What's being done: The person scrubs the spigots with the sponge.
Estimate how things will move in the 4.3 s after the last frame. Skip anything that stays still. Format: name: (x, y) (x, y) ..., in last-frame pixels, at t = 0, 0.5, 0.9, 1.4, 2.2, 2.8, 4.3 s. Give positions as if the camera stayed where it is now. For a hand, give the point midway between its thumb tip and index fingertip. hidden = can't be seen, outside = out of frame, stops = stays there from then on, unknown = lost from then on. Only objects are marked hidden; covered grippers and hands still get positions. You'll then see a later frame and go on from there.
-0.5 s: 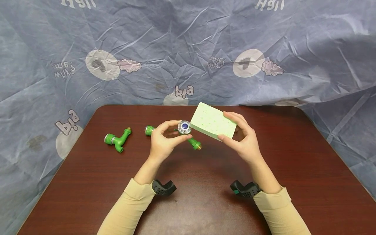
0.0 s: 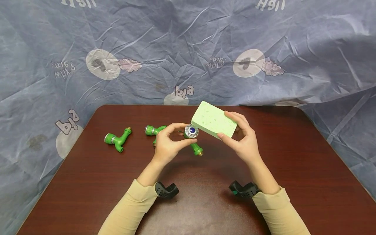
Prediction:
green spigot with chrome cap: (193, 138) (193, 138) (191, 136) (188, 133) (190, 133) (192, 136) (183, 131)
light green sponge: (214, 121) (214, 120) (214, 122) (216, 123) (215, 124) (215, 124) (209, 127)
left hand: (196, 133) (197, 134) (194, 131) (189, 126) (190, 124) (191, 129) (183, 124)

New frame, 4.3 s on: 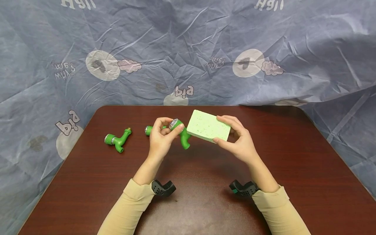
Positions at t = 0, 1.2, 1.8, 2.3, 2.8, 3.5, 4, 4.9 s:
green spigot with chrome cap: (182, 131) (187, 130) (183, 126) (182, 125) (182, 122) (185, 123) (185, 125) (184, 132)
light green sponge: (209, 127) (211, 126) (211, 126) (210, 128) (210, 129) (219, 121) (221, 120) (222, 126)
right hand: (222, 129) (222, 128) (222, 129) (220, 130) (222, 130) (230, 123) (231, 123) (232, 128)

